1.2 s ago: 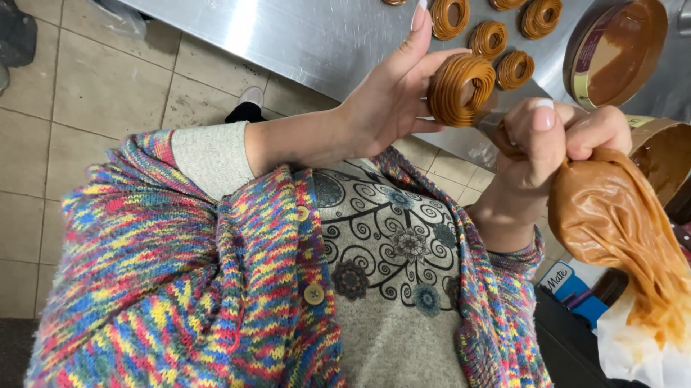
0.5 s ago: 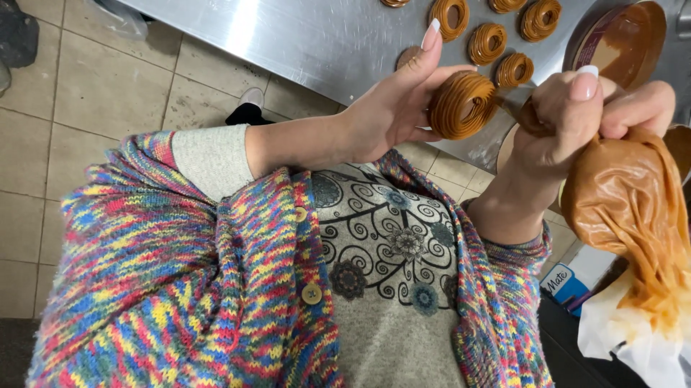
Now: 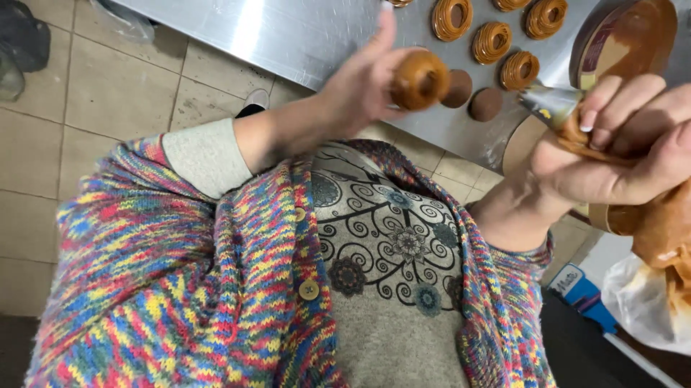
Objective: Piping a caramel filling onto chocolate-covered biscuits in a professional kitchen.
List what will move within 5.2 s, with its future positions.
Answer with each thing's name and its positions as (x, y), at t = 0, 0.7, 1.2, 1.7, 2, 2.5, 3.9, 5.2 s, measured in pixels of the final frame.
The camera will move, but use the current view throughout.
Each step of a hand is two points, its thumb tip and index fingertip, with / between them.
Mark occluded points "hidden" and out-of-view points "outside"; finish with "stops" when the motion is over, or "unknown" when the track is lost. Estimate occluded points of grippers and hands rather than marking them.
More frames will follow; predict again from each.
piping bag of caramel: (656, 216) (568, 166) (579, 70) (604, 97) (600, 83) (574, 13) outside (589, 6)
chocolate biscuit with caramel ring: (419, 80) (354, 34) (370, 37) stops
left hand: (388, 19)/(439, 58) (352, 1)/outside (574, 117)/(606, 65) (615, 108)/(639, 82) (634, 123)/(651, 96) (622, 158)/(591, 138) outside outside/(649, 127)
right hand: (685, 129)/(636, 147) (519, 117)/(532, 128) (474, 74)/(477, 57) (523, 82)/(566, 45) (548, 45)/(583, 6) outside (600, 2)/outside outside

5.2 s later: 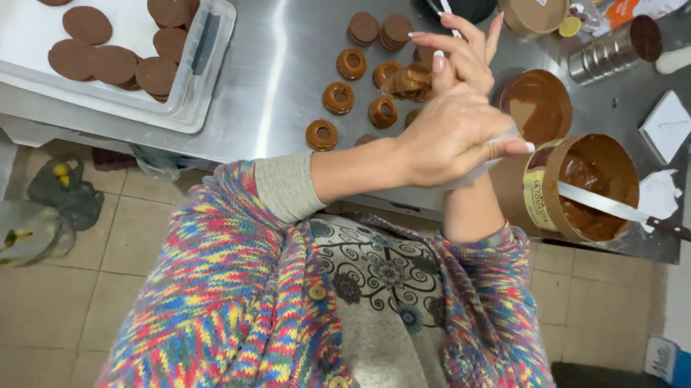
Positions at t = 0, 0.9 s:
left hand: (518, 149)/(501, 146) (514, 196)/(482, 188)

